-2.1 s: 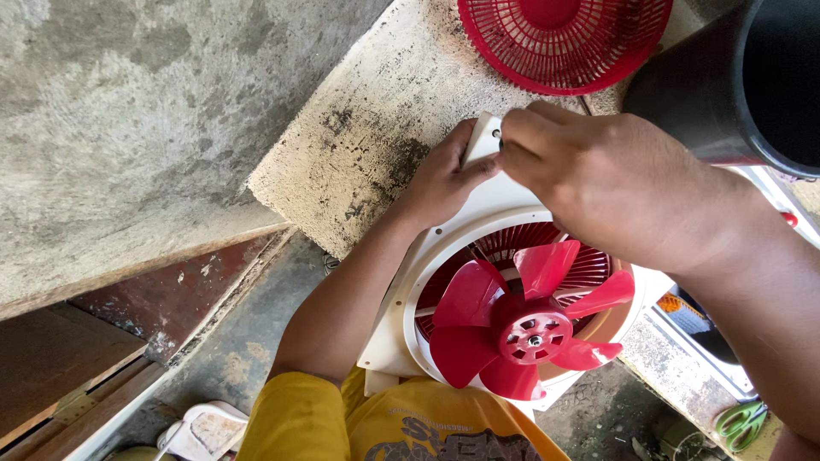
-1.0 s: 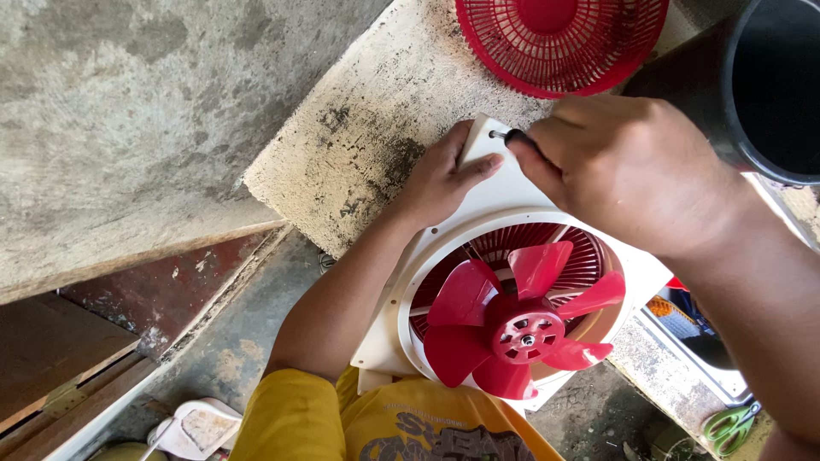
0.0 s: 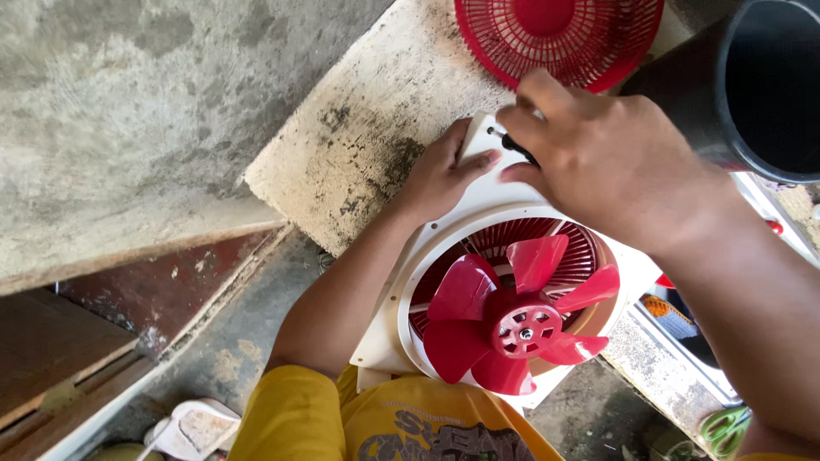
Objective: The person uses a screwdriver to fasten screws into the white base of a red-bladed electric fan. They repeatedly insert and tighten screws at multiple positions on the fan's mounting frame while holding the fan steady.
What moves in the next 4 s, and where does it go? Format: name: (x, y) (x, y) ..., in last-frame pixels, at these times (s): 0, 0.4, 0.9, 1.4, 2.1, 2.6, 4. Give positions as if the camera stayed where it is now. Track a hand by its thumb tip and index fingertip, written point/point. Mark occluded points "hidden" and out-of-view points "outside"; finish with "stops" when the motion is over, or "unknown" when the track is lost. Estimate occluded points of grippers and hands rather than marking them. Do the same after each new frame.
right hand: (510, 176)/(529, 131) (523, 154)/(550, 145) (542, 146)/(528, 133) (501, 155)/(532, 121) (512, 141)/(567, 149) (543, 162)/(521, 141) (502, 152)/(543, 132)

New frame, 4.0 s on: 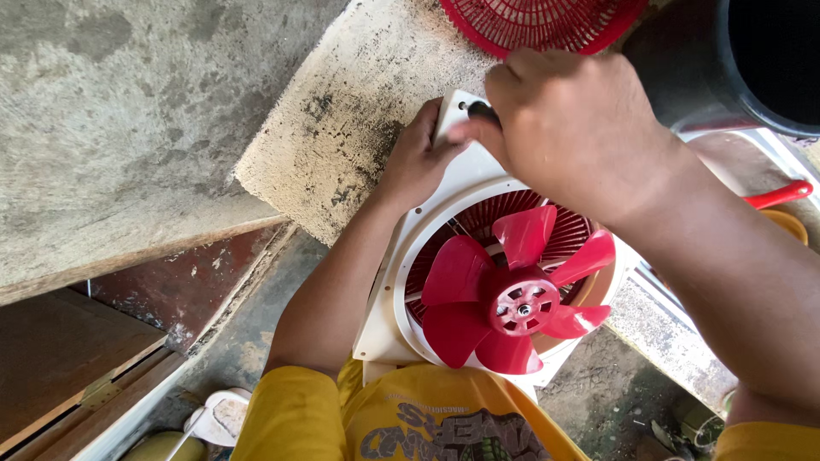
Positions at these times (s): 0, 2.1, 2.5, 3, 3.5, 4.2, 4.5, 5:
white electric fan with red blades: (505, 264) (517, 258) (517, 258) (517, 258) (517, 258) (517, 258) (517, 258) (484, 273)
black-handled screwdriver: (480, 111) (659, 263) (664, 268) (678, 284) (752, 324) (693, 264) (688, 267) (686, 245)
small metal screw: hidden hidden hidden hidden (360, 144) (687, 248) (666, 246) (666, 222)
right hand: (474, 134)/(515, 108) (684, 310)/(675, 316) (678, 298)/(675, 293) (686, 298)/(701, 309) (782, 335)/(761, 319) (673, 252)/(667, 249) (665, 255)/(667, 254) (662, 231)/(672, 230)

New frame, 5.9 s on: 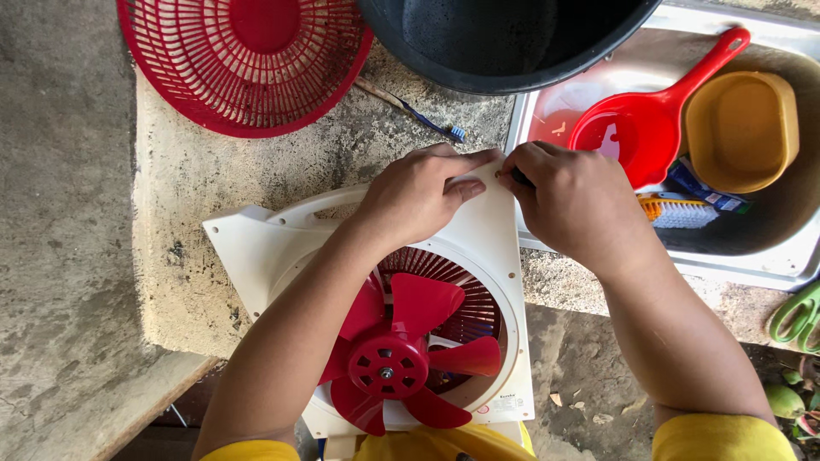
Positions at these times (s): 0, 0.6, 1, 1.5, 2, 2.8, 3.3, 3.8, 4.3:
white electric fan with red blades: (391, 323) (390, 322) (398, 308) (397, 290) (392, 291) (396, 286) stops
black-handled screwdriver: (520, 177) (538, 167) (614, 203) (622, 241) (551, 194) (521, 192) (496, 177) (529, 155) (498, 178)
left hand: (481, 188)/(494, 155) (481, 189)/(491, 159) (484, 176)/(488, 150) (494, 126)/(460, 155) (487, 126)/(455, 150) (479, 117)/(464, 155) (490, 112)/(459, 158) (487, 111)/(463, 146) (489, 107)/(463, 146)
right hand: (500, 176)/(520, 175) (512, 172)/(539, 172) (584, 200)/(608, 180) (596, 240)/(624, 224) (554, 206)/(562, 195) (535, 197)/(530, 191) (491, 192)/(512, 179) (493, 174)/(532, 149) (525, 181)/(515, 171)

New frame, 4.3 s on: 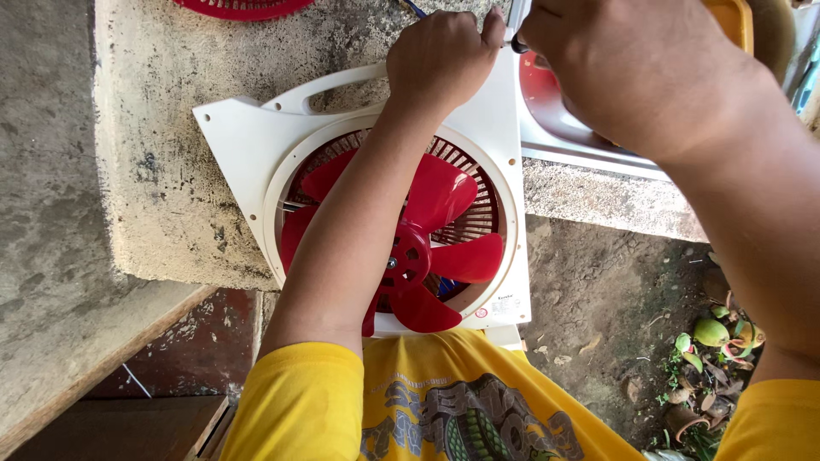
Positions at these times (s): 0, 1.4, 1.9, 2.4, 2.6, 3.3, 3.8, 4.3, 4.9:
black-handled screwdriver: (519, 44) (526, 20) (515, 27) (508, 36) (512, 22) (507, 50) (498, 54) (490, 57) (509, 36)
left hand: (495, 10)/(465, 63) (501, 43)/(498, 26) (505, 42)/(489, 28) (499, 43)/(489, 28) (497, 41)/(495, 22) (482, 59)/(468, 51) (489, 52)/(467, 52) (485, 61)/(479, 35) (490, 50)/(477, 38)
right hand: (547, 43)/(537, 32) (503, 35)/(544, 1) (514, 12)/outside (532, 41)/(527, 20) (533, 26)/(538, 17) (546, 63)/(520, 47) (501, 42)/(534, 43) (525, 57)/(521, 50) (539, 39)/(530, 19)

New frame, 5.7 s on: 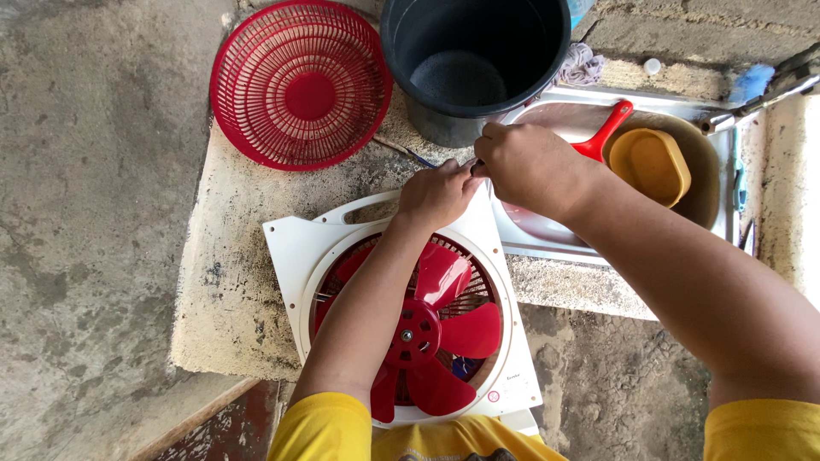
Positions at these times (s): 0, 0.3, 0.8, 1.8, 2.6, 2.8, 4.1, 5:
white electric fan with red blades: (406, 309) (406, 308) (409, 307) (407, 303) (412, 314) (412, 314) (412, 314) (427, 306)
black-handled screwdriver: (477, 166) (483, 161) (475, 163) (471, 162) (567, 226) (544, 252) (541, 243) (540, 244)
left hand: (475, 180)/(462, 178) (473, 180)/(479, 170) (477, 175)/(462, 180) (466, 174)/(466, 170) (356, 214)/(349, 197) (254, 304)/(248, 305) (296, 277)/(289, 274) (453, 190)/(443, 191)
right hand: (481, 171)/(491, 160) (473, 176)/(500, 167) (483, 168)/(487, 161) (475, 165)/(488, 150) (547, 227)/(559, 217) (556, 248)/(574, 238) (550, 242)/(565, 238) (543, 246)/(557, 238)

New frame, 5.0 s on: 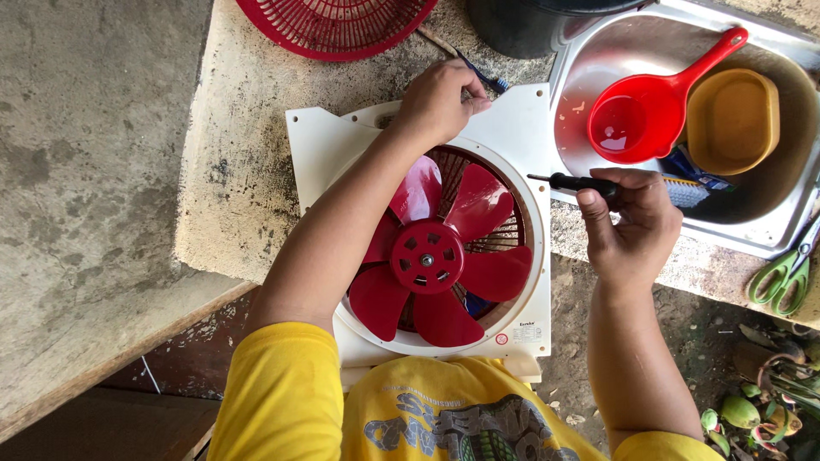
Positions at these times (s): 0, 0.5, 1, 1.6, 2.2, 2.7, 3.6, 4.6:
black-handled screwdriver: (579, 184) (573, 153) (513, 105) (498, 100) (486, 101) (484, 101) (468, 104) (471, 89)
left hand: (485, 104)/(472, 103) (467, 121)/(459, 101) (466, 126)/(454, 95) (470, 121)/(449, 98) (470, 119)/(450, 102) (472, 118)/(451, 99) (474, 117)/(461, 121) (478, 111)/(462, 115)
right hand: (583, 187)/(600, 181) (584, 156)/(599, 152) (517, 115)/(528, 98) (503, 109)/(511, 95) (495, 111)/(500, 94) (463, 104)/(521, 104) (440, 126)/(500, 100) (448, 116)/(487, 81)

